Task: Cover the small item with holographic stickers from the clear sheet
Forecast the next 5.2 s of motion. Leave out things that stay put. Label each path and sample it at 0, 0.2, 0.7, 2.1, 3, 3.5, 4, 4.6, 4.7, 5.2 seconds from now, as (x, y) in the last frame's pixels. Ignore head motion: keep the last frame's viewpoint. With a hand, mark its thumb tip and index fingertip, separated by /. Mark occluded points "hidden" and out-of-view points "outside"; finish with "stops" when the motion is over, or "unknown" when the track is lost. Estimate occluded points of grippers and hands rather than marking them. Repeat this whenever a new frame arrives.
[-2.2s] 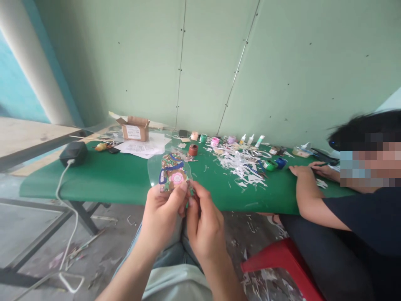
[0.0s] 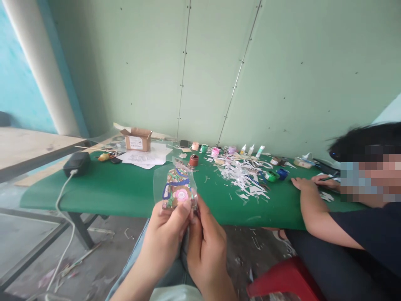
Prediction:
colorful decorated piece with clear film: (177, 188) (180, 191) (180, 192) (182, 195) (182, 195) (185, 198) (188, 201) (192, 203) stops
left hand: (195, 200)/(180, 224) (197, 204)/(186, 230) (201, 201)/(186, 233) (199, 204)/(190, 229) (199, 205)/(186, 235) (199, 209)/(188, 239) (205, 212)/(189, 242) (210, 213)/(191, 250) (209, 214)/(192, 253) (202, 205)/(196, 205)
right hand: (195, 218)/(193, 189) (197, 219)/(199, 189) (197, 221)/(195, 192) (197, 221)/(197, 192) (195, 224)/(192, 194) (198, 224)/(196, 195) (201, 223)/(199, 196) (204, 224)/(201, 197) (204, 224)/(201, 198) (205, 222)/(195, 209)

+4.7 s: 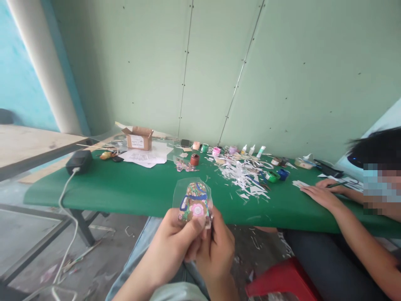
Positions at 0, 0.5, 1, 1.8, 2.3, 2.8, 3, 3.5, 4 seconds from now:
colorful decorated piece with clear film: (194, 202) (197, 201) (190, 214) (190, 243) (191, 253) (193, 256) (194, 259) (193, 256) (196, 249)
small metal clipper: hidden (208, 220) (219, 211) (206, 219) hidden hidden hidden hidden hidden
left hand: (210, 214)/(194, 251) (204, 204)/(197, 205) (200, 196)/(191, 191) (208, 213)/(196, 225) (214, 217)/(197, 230) (212, 220)/(196, 233) (212, 220)/(196, 235) (212, 217)/(197, 232) (208, 209)/(195, 226)
right hand: (205, 223)/(202, 198) (206, 221)/(196, 208) (214, 207)/(207, 215) (207, 211)/(214, 238) (206, 221)/(210, 249) (210, 221)/(216, 251) (210, 224)/(216, 254) (209, 227)/(211, 258) (209, 226)/(211, 255)

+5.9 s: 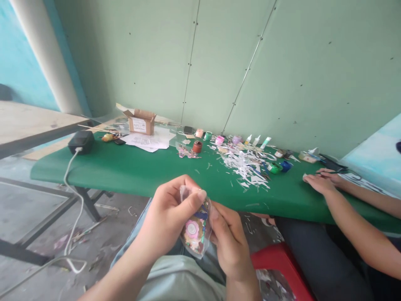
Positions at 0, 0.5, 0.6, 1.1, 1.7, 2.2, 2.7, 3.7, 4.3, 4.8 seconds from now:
colorful decorated piece with clear film: (195, 224) (196, 220) (194, 217) (193, 215) (193, 215) (195, 206) (207, 190) (203, 192) (190, 185) (195, 189)
small metal clipper: hidden hidden hidden hidden hidden hidden (209, 234) hidden (217, 199) (216, 206)
left hand: (207, 189)/(197, 204) (204, 187)/(195, 199) (201, 184)/(192, 198) (201, 182)/(191, 195) (203, 184)/(193, 197) (202, 176)/(192, 189) (215, 189)/(215, 190) (218, 196)/(201, 218) (206, 191)/(196, 212) (214, 199)/(200, 220)
right hand: (208, 209)/(196, 233) (208, 207)/(202, 232) (206, 208)/(201, 234) (203, 209)/(200, 234) (203, 208)/(202, 234) (210, 201)/(204, 226) (223, 194)/(219, 212) (208, 203)/(199, 207) (218, 201)/(210, 196) (213, 210)/(200, 213)

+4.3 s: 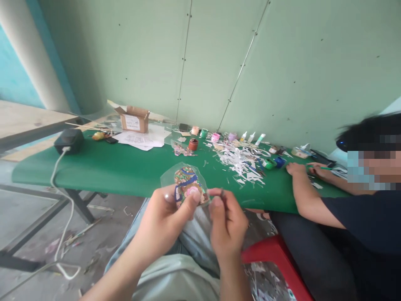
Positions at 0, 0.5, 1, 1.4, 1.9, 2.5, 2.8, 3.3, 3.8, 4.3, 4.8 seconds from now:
colorful decorated piece with clear film: (185, 185) (191, 188) (191, 191) (198, 193) (209, 192) (226, 205) (225, 203) (218, 205) (212, 214) (211, 211) (214, 214)
small metal clipper: (213, 197) (213, 205) hidden hidden hidden (239, 189) (255, 191) (246, 201) hidden hidden hidden
left hand: (202, 190)/(192, 213) (211, 198)/(196, 221) (209, 194)/(193, 224) (221, 198)/(198, 226) (232, 198)/(209, 222) (247, 214)/(224, 229) (243, 210)/(225, 227) (236, 208)/(220, 209) (232, 211)/(216, 217) (233, 206)/(216, 214) (235, 207)/(217, 219)
right hand: (215, 199)/(206, 195) (210, 209)/(196, 212) (205, 207)/(195, 196) (209, 204)/(202, 191) (217, 201)/(213, 186) (226, 195)/(224, 184) (249, 192)/(233, 194) (234, 201)/(222, 205) (214, 212)/(208, 194) (211, 211)/(210, 188) (214, 209)/(211, 194)

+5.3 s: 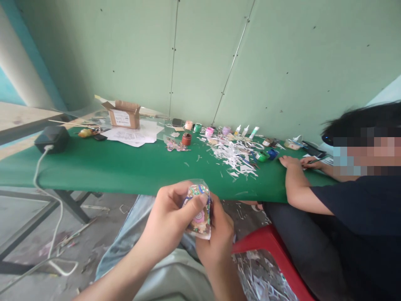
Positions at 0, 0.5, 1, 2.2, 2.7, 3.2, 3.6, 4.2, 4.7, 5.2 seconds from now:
colorful decorated piece with clear film: (198, 209) (197, 209) (194, 211) (201, 138) (204, 131) (196, 137) (196, 139) (196, 135) (197, 137) (198, 138)
small metal clipper: hidden hidden hidden (206, 148) (208, 133) (200, 139) (200, 141) (197, 142) (201, 139) (204, 134)
left hand: (218, 200)/(202, 211) (216, 201)/(200, 214) (214, 203)/(199, 213) (208, 136)/(201, 140) (208, 127)/(203, 130) (200, 134)/(197, 138) stops
right hand: (199, 208)/(194, 191) (200, 207)/(194, 191) (193, 207)/(190, 191) (201, 145)/(202, 141) (205, 131)/(202, 133) (201, 140)/(197, 141) (202, 141)/(198, 141) (201, 141)/(198, 140) (199, 141)/(198, 141) (204, 135)/(203, 136)

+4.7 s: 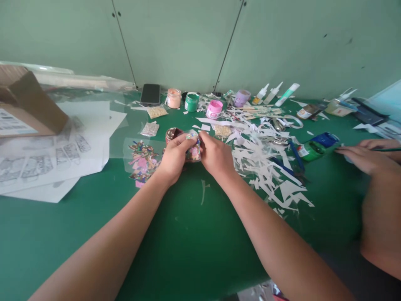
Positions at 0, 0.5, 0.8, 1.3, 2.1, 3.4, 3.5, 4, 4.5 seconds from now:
colorful decorated piece with clear film: (194, 146) (196, 148) (198, 149) (195, 148) (194, 150) (196, 155) stops
small metal clipper: (200, 140) (210, 134) (205, 137) (200, 141) (199, 143) (209, 149) stops
left hand: (199, 137)/(196, 144) (201, 137)/(197, 145) (204, 139)/(199, 143) (201, 139)/(197, 143) (199, 138)/(195, 144) (210, 146)/(198, 155) (209, 145)/(198, 154) (206, 145)/(197, 154) (210, 147)/(194, 157)
right hand: (199, 145)/(196, 143) (209, 138)/(207, 139) (206, 140)/(201, 141) (203, 143)/(194, 140) (201, 145)/(192, 140) (204, 148)/(211, 155) (204, 148)/(210, 155) (203, 148)/(209, 155) (203, 149)/(202, 155)

